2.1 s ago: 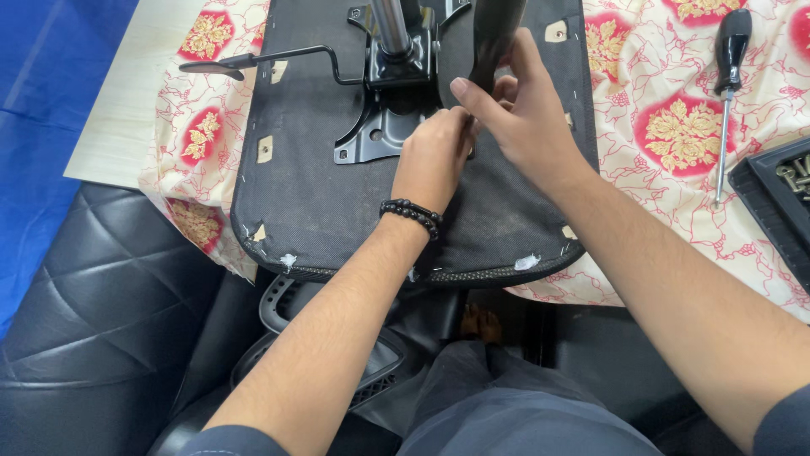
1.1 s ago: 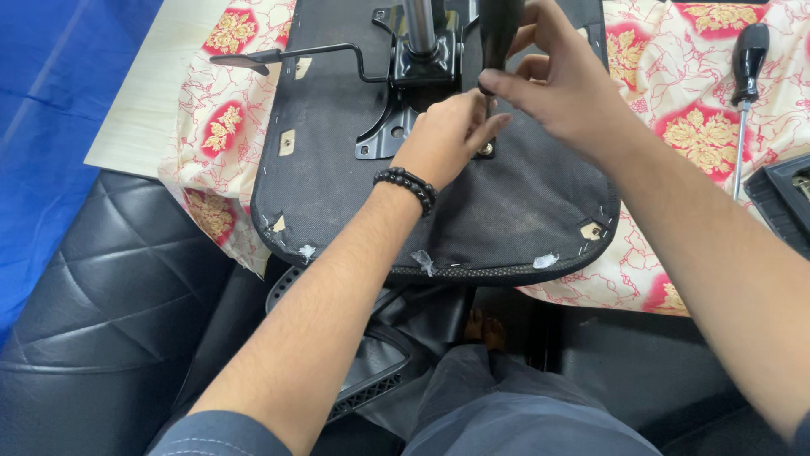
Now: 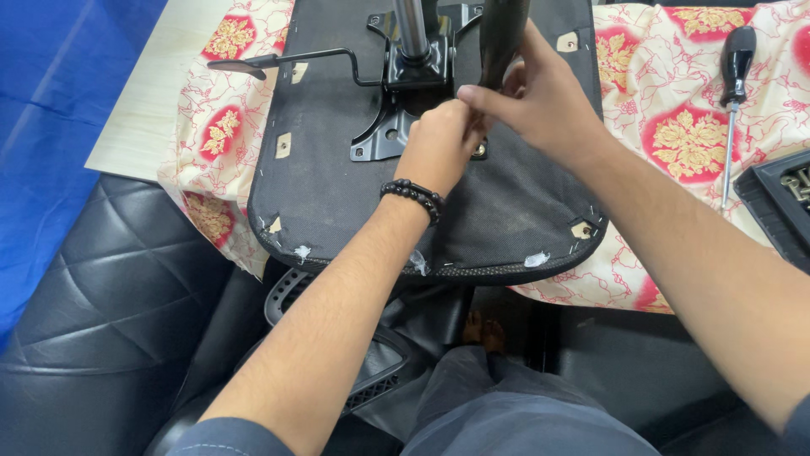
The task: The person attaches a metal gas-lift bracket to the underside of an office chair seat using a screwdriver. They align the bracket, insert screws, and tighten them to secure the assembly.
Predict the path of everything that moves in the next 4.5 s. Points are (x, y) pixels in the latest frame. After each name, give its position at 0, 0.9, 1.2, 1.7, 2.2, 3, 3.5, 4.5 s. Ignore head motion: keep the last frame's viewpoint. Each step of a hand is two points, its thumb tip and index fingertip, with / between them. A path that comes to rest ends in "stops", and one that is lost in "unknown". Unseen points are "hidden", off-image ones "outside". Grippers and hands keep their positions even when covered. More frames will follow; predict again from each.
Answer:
large black-handled screwdriver: (492, 73) (491, 79) (493, 75) (685, 52) (680, 144) (671, 158) stops
black metal gas-lift bracket: (419, 73) (419, 73) (419, 73) (429, 72) (415, 81) (422, 89) (426, 92) (432, 84)
left hand: (489, 116)/(477, 112) (494, 116)/(486, 116) (490, 119)/(490, 113) (427, 75)/(370, 57) (454, 80)/(373, 62) (443, 88)/(394, 77) (437, 103)/(395, 85) (365, 124)/(374, 115)
right hand: (474, 97)/(487, 26) (481, 98)/(479, 50) (477, 90)/(492, 34) (652, 68)/(671, 43) (660, 138)/(682, 143) (468, 134)/(490, 97) (453, 131)/(470, 88) (522, 100)/(520, 84)

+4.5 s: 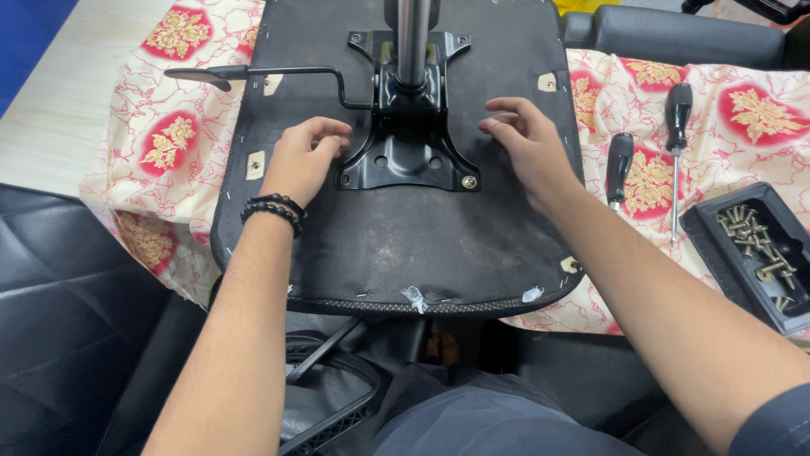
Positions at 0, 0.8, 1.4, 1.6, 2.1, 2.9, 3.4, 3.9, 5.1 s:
large black-handled screwdriver: (615, 190) (615, 190) (615, 190) (615, 190) (615, 190) (615, 190) (615, 190) (615, 190) (630, 157)
brass screw: hidden hidden hidden (786, 222) (786, 222) (719, 206) (450, 176) (323, 170) (344, 176)
brass washer: hidden (709, 258) (709, 258) (709, 258) (709, 258) (597, 220) (499, 187) hidden hidden
left hand: (332, 133)/(341, 124) (686, 220)/(684, 201) (744, 229)/(733, 205) (798, 226)/(792, 200) (792, 224)/(772, 216) (730, 212)/(710, 206) (453, 178)/(446, 173) (324, 172)/(317, 172) (346, 180)/(341, 172)
right hand: (493, 124)/(488, 108) (770, 220)/(775, 207) (748, 220)/(751, 215) (792, 210)/(779, 213) (775, 252)/(770, 251) (768, 238)/(777, 240) (515, 200)/(508, 197) (348, 183)/(349, 173) (638, 141)/(635, 150)

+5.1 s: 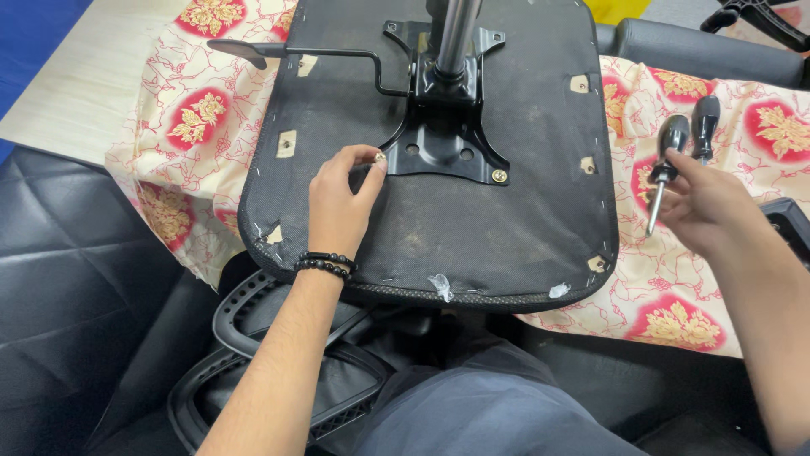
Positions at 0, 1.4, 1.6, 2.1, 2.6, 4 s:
large black-handled screwdriver: (664, 168) (487, 109) (484, 108) (487, 106) (474, 103) (452, 86)
left hand: (381, 162)/(376, 155) (371, 172)/(365, 168) (376, 176)/(367, 171) (377, 167)/(372, 163) stops
right hand: (672, 154)/(667, 163) (491, 101)/(506, 85) (488, 102)/(503, 88) (494, 95)/(509, 84) (477, 95)/(491, 80) (448, 87)/(471, 50)

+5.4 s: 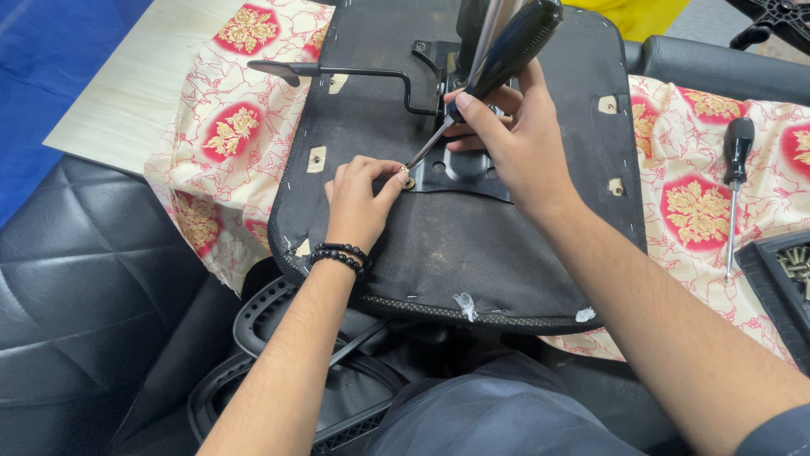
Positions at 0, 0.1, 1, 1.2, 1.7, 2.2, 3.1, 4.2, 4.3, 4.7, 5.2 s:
large black-handled screwdriver: (473, 94) (474, 93) (474, 111) (474, 111) (472, 112) (476, 111) (467, 102) (411, 101) (412, 100) (415, 90) (413, 90)
left hand: (403, 179)/(401, 174) (400, 175)/(397, 172) (397, 167)/(395, 164) (403, 171)/(402, 167) (405, 174)/(402, 169) (399, 174)/(398, 171) (404, 181)/(399, 174) (403, 179)/(395, 170) (403, 180)/(397, 168) (398, 182)/(395, 170) (406, 174)/(396, 156)
right hand: (467, 99)/(490, 54) (468, 99)/(490, 58) (466, 118)/(490, 80) (464, 120)/(488, 83) (463, 119)/(484, 85) (467, 118)/(489, 89) (457, 111)/(480, 70) (387, 119)/(402, 97) (388, 118)/(404, 96) (390, 105)/(398, 79) (385, 116)/(401, 66)

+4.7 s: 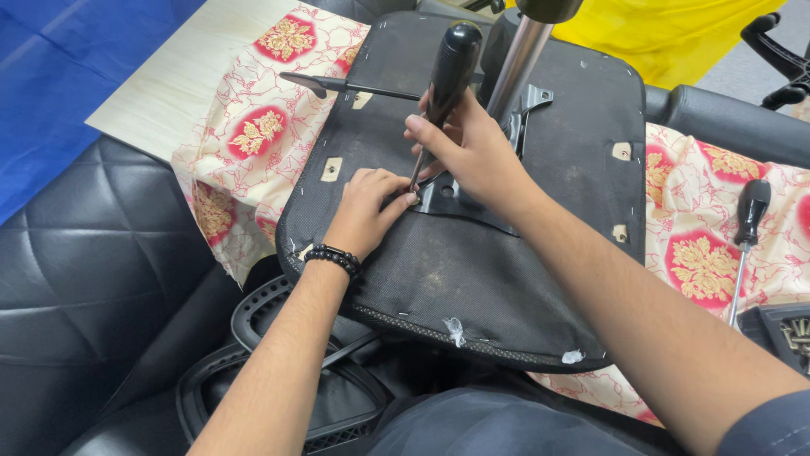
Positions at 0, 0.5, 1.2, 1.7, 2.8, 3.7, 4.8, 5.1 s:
large black-handled screwdriver: (435, 117) (434, 116) (422, 113) (423, 111) (428, 114) (417, 127) (411, 127) (415, 120)
left hand: (411, 200)/(410, 188) (419, 195)/(411, 175) (415, 179)/(411, 175) (416, 187)/(406, 182) (416, 186)/(409, 180) (414, 175)/(405, 171) (417, 173)/(417, 168) (417, 168)/(417, 163)
right hand: (411, 128)/(421, 105) (405, 138)/(425, 93) (397, 136)/(413, 108) (403, 136)/(422, 107) (415, 129)/(415, 97) (402, 151)/(409, 107) (419, 149)/(407, 119) (418, 145)/(402, 104)

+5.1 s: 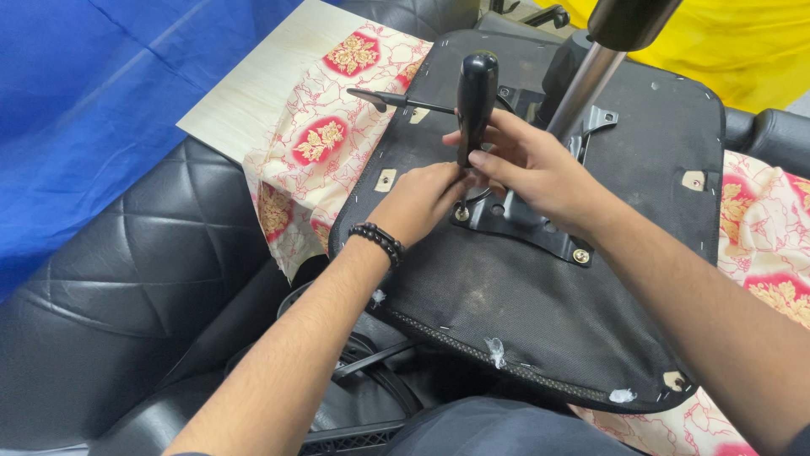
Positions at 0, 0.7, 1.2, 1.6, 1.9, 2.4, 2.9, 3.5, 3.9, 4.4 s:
large black-handled screwdriver: (471, 137) (483, 139) (482, 140) (486, 141) (493, 137) (494, 140) (481, 142) (488, 149) (486, 144) (493, 152)
left hand: (470, 184)/(470, 179) (484, 174)/(477, 154) (483, 166)/(484, 138) (478, 167)/(477, 136) (485, 162)/(482, 140) (476, 169)/(475, 145) (478, 174)/(467, 135) (492, 171)/(480, 143) (491, 170)/(478, 141) (499, 177)/(494, 151)
right hand: (471, 162)/(459, 122) (469, 157)/(471, 121) (492, 149)/(483, 112) (484, 153)/(489, 96) (471, 154)/(483, 104) (493, 151)/(496, 97) (487, 138)/(493, 102) (469, 136)/(479, 102) (472, 136)/(480, 91) (493, 127)/(499, 95)

